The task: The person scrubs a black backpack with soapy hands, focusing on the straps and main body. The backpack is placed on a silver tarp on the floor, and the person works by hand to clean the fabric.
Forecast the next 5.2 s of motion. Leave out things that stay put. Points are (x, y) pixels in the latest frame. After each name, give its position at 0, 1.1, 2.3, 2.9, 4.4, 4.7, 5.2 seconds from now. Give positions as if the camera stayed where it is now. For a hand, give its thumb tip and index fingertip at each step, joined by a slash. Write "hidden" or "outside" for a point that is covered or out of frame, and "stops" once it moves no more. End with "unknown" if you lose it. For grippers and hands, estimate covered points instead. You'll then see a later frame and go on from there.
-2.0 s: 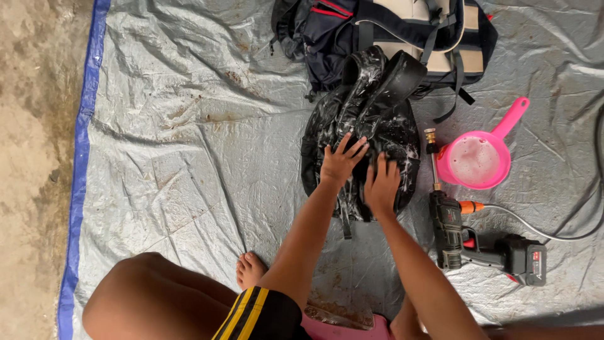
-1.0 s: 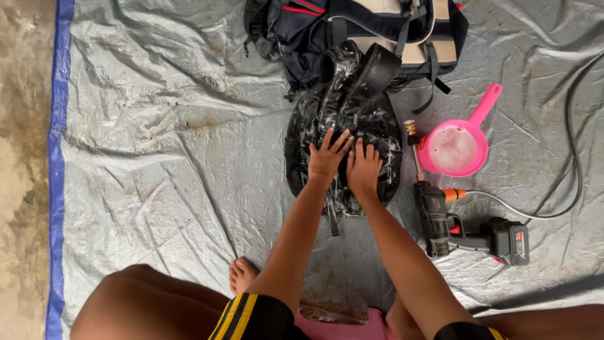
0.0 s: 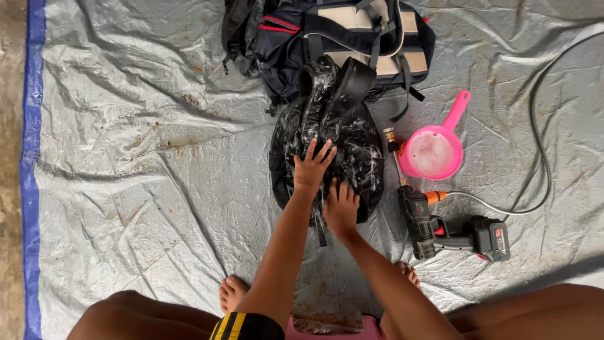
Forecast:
dark scrub brush: (337, 193) (355, 182) (346, 171) (354, 159) (346, 168) (353, 188) (354, 189)
right hand: (330, 194)/(333, 177) (345, 185)/(351, 167) (337, 175)/(342, 153) (346, 157)/(352, 144) (339, 168)/(341, 155) (345, 188)/(345, 174) (347, 190)/(345, 175)

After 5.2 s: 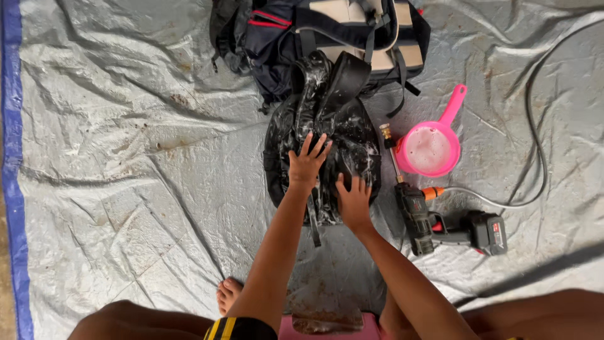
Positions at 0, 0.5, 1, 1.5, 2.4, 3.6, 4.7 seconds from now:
dark scrub brush: (349, 188) (350, 178) (359, 144) (357, 164) (346, 136) (354, 141) (426, 150)
left hand: (305, 166)/(330, 141) (305, 173)/(329, 141) (310, 174)/(326, 157) (320, 170)/(322, 142) (330, 189)/(330, 144) (331, 192)/(326, 144) (337, 179)/(330, 137)
right hand: (342, 189)/(339, 175) (339, 178)/(343, 164) (352, 138)/(360, 130) (347, 160)/(355, 148) (333, 134)/(342, 119) (341, 138)/(345, 123) (339, 158)/(352, 143)

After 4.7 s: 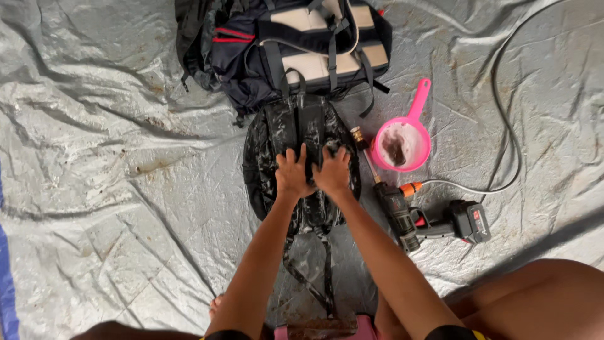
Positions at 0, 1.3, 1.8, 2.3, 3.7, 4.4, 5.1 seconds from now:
dark scrub brush: (394, 149) (394, 149) (394, 149) (394, 149) (397, 137) (401, 118) (319, 147)
left hand: (315, 186)/(303, 145) (278, 165)/(270, 142) (292, 206)/(269, 176) (289, 188)/(289, 163) (347, 181)/(344, 152) (340, 181)/(345, 146) (302, 212)/(286, 164)
right hand: (314, 164)/(325, 148) (293, 188)/(289, 163) (314, 185)/(320, 163) (315, 184)/(318, 163) (384, 137)/(396, 127) (393, 127)/(411, 110) (308, 145)/(312, 127)

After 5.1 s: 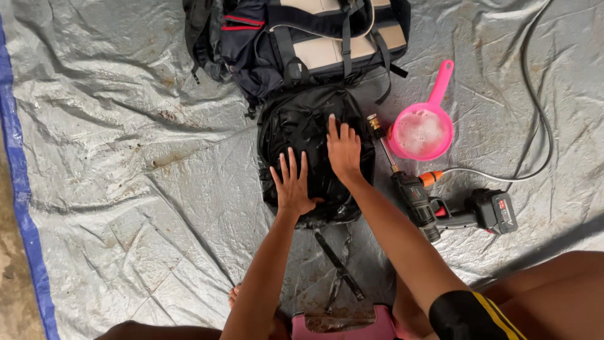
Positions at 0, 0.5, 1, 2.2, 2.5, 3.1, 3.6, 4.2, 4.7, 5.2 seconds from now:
dark scrub brush: (340, 134) (335, 140) (331, 141) (319, 130) (309, 181) (308, 174) (306, 178) (297, 163) (314, 172) (325, 173)
left hand: (322, 202)/(306, 153) (319, 202)/(313, 153) (317, 201)/(311, 151) (313, 200)/(292, 169) (310, 205)/(291, 170) (312, 203)/(292, 168) (308, 202)/(292, 169) (308, 204)/(291, 169) (307, 205)/(291, 165) (312, 202)/(305, 159)
right hand: (328, 133)/(332, 114) (325, 141)/(324, 127) (322, 145)/(320, 132) (310, 132)/(306, 122) (297, 183)/(291, 176) (297, 175)/(294, 169) (294, 176)/(295, 166) (298, 152)/(291, 140) (306, 172)/(302, 165) (315, 171)/(316, 159)

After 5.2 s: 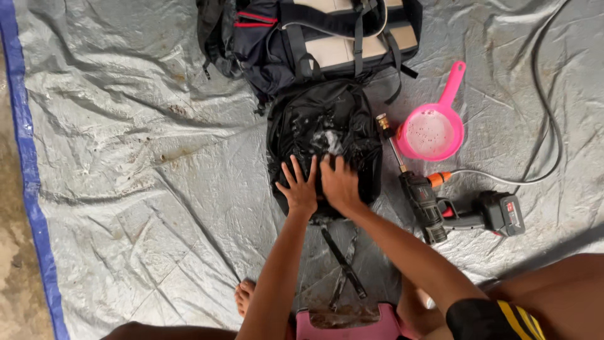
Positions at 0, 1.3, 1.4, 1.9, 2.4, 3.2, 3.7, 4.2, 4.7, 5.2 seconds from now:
dark scrub brush: (334, 171) (353, 124) (351, 124) (358, 124) (360, 125) (351, 167) (352, 168) (349, 154) (355, 134) (356, 136)
left hand: (320, 200)/(314, 157) (323, 197)/(314, 155) (323, 198)/(315, 156) (322, 197)/(314, 155) (322, 198)/(315, 155) (343, 201)/(323, 157) (341, 203)/(322, 156) (343, 193)/(321, 154) (339, 183)/(323, 152) (338, 181)/(323, 152)
right hand: (324, 169)/(326, 157) (343, 129)/(348, 116) (338, 134)/(343, 122) (349, 128)/(352, 117) (351, 126)/(354, 117) (339, 166)/(342, 154) (343, 165)/(347, 155) (339, 150)/(346, 141) (346, 132)/(350, 123) (348, 135)/(351, 124)

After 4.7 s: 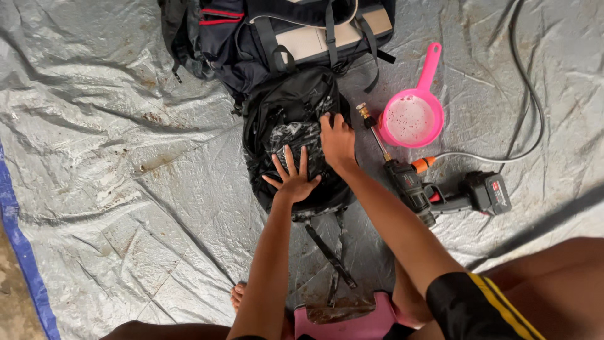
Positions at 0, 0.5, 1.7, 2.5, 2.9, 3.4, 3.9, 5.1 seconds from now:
dark scrub brush: (333, 125) (335, 126) (332, 140) (342, 153) (343, 152) (341, 132) (405, 105) (325, 153)
right hand: (324, 124)/(327, 113) (327, 126)/(329, 115) (325, 137)/(327, 129) (331, 154)/(335, 140) (334, 150)/(337, 141) (331, 131)/(340, 121) (396, 96)/(420, 90) (309, 152)/(313, 139)

